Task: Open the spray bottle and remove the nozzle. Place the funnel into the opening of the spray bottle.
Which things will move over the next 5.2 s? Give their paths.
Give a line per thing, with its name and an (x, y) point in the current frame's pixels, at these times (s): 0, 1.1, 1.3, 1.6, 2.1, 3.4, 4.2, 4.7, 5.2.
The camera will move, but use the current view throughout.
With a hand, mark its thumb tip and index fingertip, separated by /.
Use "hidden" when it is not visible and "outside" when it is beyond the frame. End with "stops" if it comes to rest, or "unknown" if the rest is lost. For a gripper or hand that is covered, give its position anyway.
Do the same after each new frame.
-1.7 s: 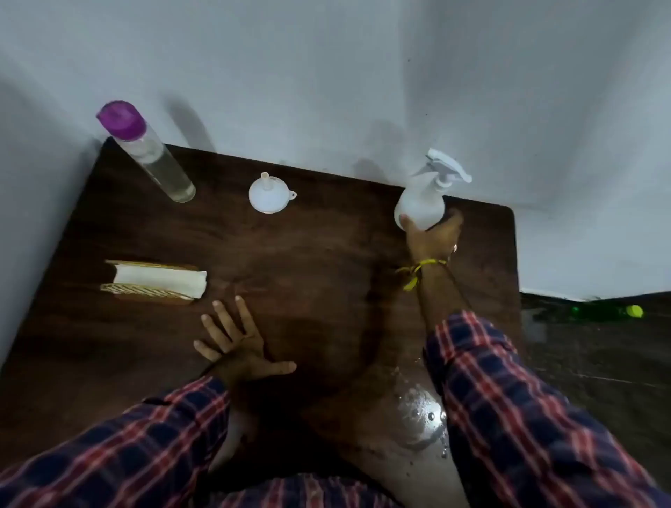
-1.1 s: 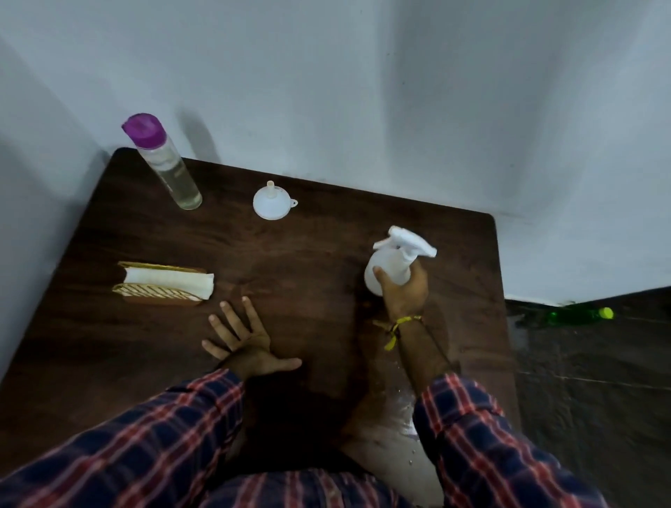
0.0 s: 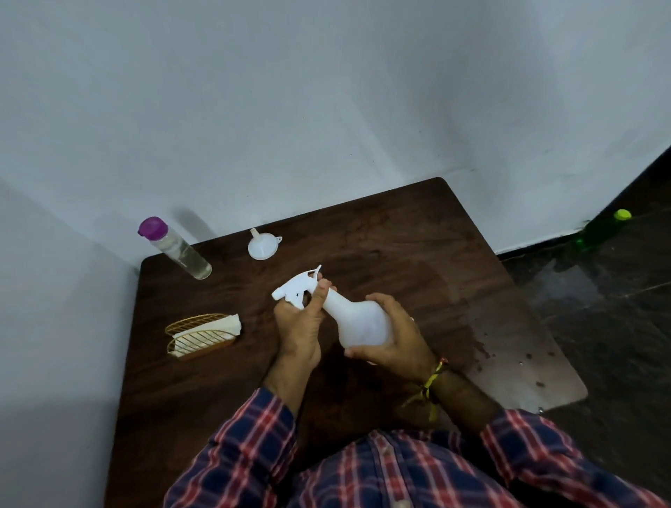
white spray bottle body: (360, 320) (353, 332) (352, 328) (359, 322) (379, 317) (389, 309) (379, 315) (372, 309) (372, 309)
white spray nozzle with tube: (299, 287) (270, 294) (272, 294) (282, 291) (253, 277) (286, 339) (279, 347) stops
left hand: (328, 283)/(318, 280) (299, 290)/(295, 283) (300, 287)/(296, 284) (313, 285)/(305, 280) (283, 263)/(274, 267) (292, 338)/(293, 342) (260, 353)/(234, 364) unknown
right hand: (347, 354)/(365, 299) (355, 327)/(353, 311) (345, 356)/(359, 298) (348, 363)/(365, 293) (369, 349)/(391, 288) (376, 338)/(401, 292) (361, 322)/(409, 272) (287, 279)/(307, 237) (252, 273)/(254, 250)

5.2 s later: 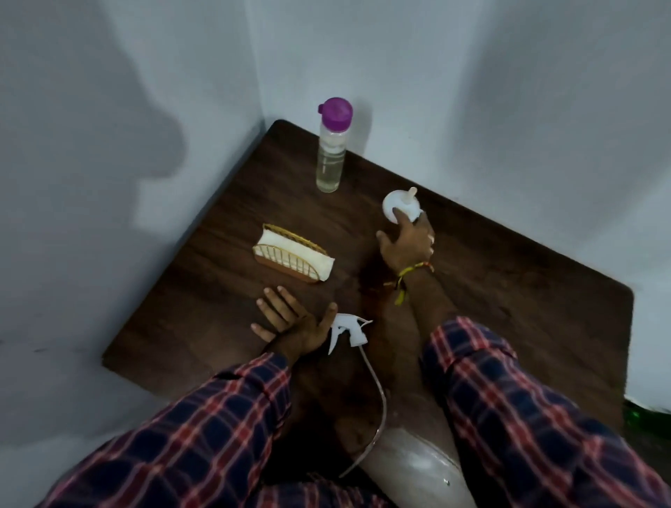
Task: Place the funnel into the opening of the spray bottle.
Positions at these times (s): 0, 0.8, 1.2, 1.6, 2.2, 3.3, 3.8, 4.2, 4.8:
white spray bottle body: (490, 405) (490, 405) (490, 405) (490, 405) (486, 410) (476, 417) (473, 413) (467, 403) (467, 403)
white funnel: (401, 205) (404, 246) (475, 301) (585, 372) (553, 388) (524, 407) (535, 414) stops
left hand: (323, 286)/(275, 290) (331, 301)/(276, 288) (384, 321)/(356, 287) (501, 432)/(496, 353) (492, 418)/(491, 378) (496, 412)/(478, 375) (487, 425)/(479, 371) (381, 338)/(366, 310) (296, 348)/(256, 279)
right hand: (377, 235)/(395, 211) (373, 258)/(409, 236) (500, 309)/(505, 292) (595, 392)/(589, 379) (561, 403)/(556, 395) (548, 394)/(546, 370) (561, 379)/(578, 358) (499, 354)/(512, 327) (360, 270)/(374, 255)

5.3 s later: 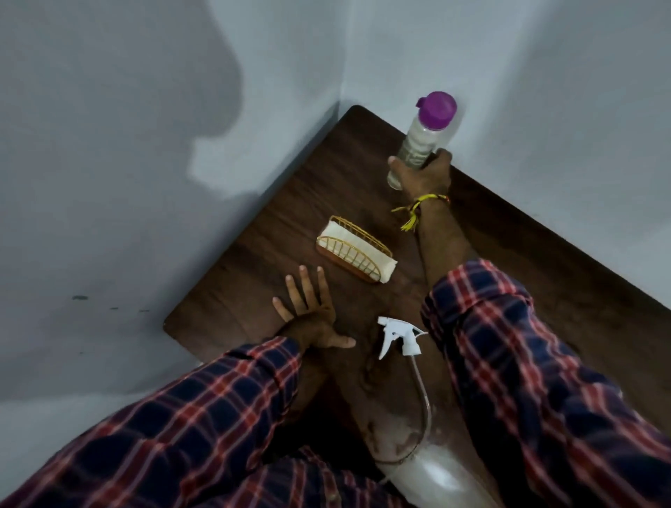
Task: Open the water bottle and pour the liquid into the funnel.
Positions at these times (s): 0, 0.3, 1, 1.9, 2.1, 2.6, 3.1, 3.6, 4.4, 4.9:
clear water bottle: (414, 153) (418, 166) (490, 321) outside outside outside outside outside outside outside
purple bottle cap: (437, 110) (445, 129) (587, 307) hidden hidden hidden hidden hidden (555, 362) (467, 356)
left hand: (356, 349)/(317, 273) (355, 346)/(316, 272) (445, 286)/(445, 246) unknown
right hand: (389, 156)/(431, 152) (402, 158)/(432, 154) (476, 320)/(519, 299) outside outside outside outside outside outside outside

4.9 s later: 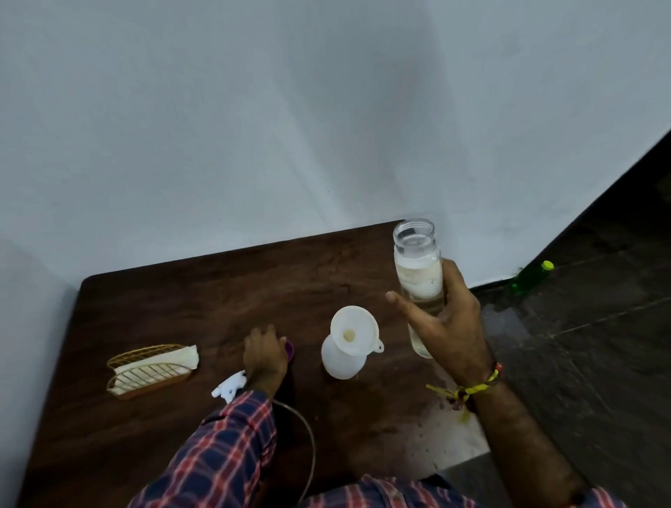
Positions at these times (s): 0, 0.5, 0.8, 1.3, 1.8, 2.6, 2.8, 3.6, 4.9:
clear water bottle: (423, 290) (401, 315) (410, 335) (424, 337) (426, 333) stops
left hand: (284, 335)/(273, 327) (383, 357)/(354, 298) (383, 354)/(350, 299) stops
right hand: (389, 294)/(414, 268) (384, 339)/(400, 303) (396, 349)/(405, 313) (405, 348)/(402, 310) (409, 343)/(400, 308) (417, 344)/(404, 310) stops

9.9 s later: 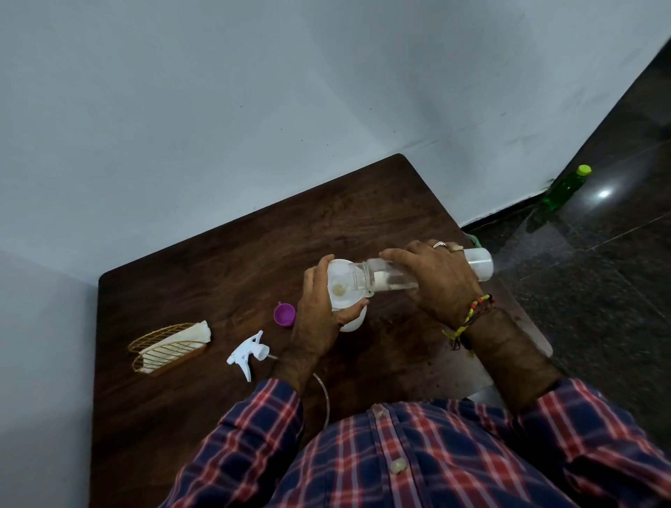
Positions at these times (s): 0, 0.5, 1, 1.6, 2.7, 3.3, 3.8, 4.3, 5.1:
right hand: (404, 286)/(386, 251) (408, 284)/(385, 249) (404, 286)/(385, 251) (402, 284)/(385, 250) (404, 285)/(382, 249) (404, 287)/(383, 250) (405, 290)/(384, 252) (400, 292)/(384, 254) (397, 299)/(385, 254)

